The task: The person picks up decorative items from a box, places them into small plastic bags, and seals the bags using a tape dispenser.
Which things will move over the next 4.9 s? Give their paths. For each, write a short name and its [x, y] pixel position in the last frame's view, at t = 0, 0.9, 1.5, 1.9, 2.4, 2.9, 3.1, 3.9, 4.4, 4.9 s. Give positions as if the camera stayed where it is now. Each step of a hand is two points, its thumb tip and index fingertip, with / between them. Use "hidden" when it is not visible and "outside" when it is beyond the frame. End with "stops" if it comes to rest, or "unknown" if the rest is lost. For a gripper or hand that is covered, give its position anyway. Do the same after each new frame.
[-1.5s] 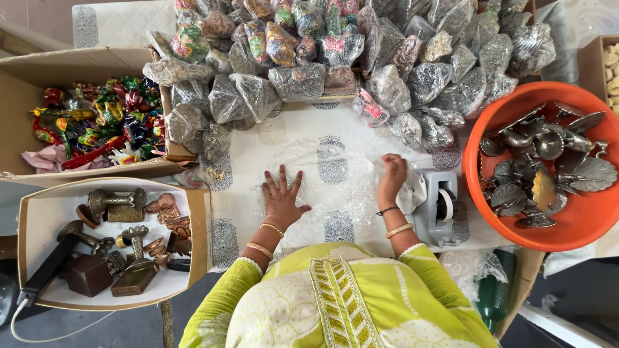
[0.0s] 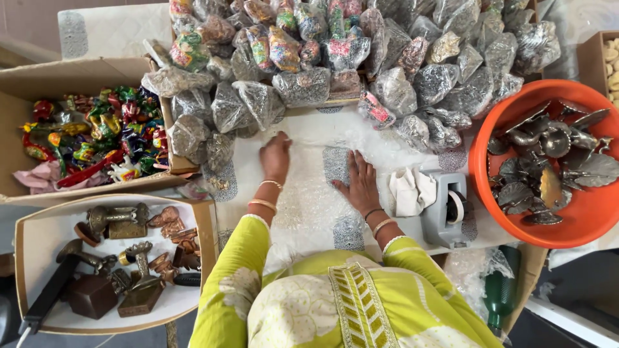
clear bubble wrap sheet: [319, 184] [308, 181] [305, 180] [314, 179] [325, 171] [322, 168] [323, 171] [321, 178] stops
left hand: [290, 143]/[289, 141] [276, 146]/[268, 145] [262, 188]/[259, 188] [324, 169]/[332, 161] [352, 125]/[346, 124] [335, 166]/[331, 145] [319, 168]/[313, 140] [300, 155]/[300, 149] [317, 174]/[297, 142] [324, 205]/[310, 172]

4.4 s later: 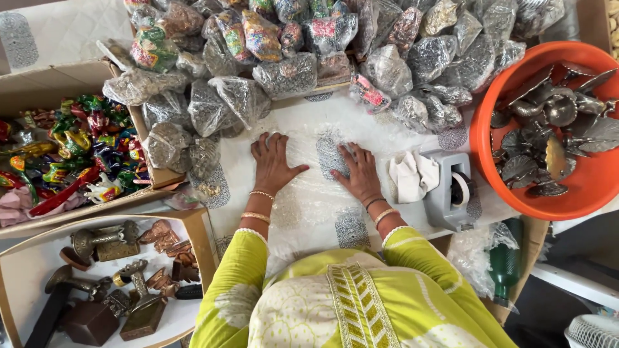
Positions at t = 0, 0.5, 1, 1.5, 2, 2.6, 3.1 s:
clear bubble wrap sheet: [312, 176] [311, 177] [308, 181] [325, 189] [336, 180] stops
left hand: [309, 169]/[284, 137] [320, 201]/[302, 168] [288, 193]/[273, 176] [324, 205]/[313, 173] [322, 201]/[312, 169] [317, 199]/[308, 168] [315, 196]/[305, 165]
right hand: [332, 171]/[340, 144] [332, 171]/[342, 143] [333, 169]/[343, 143] [376, 146]/[368, 140] [393, 197]/[399, 179] [414, 223]/[417, 216] [425, 233]/[424, 230]

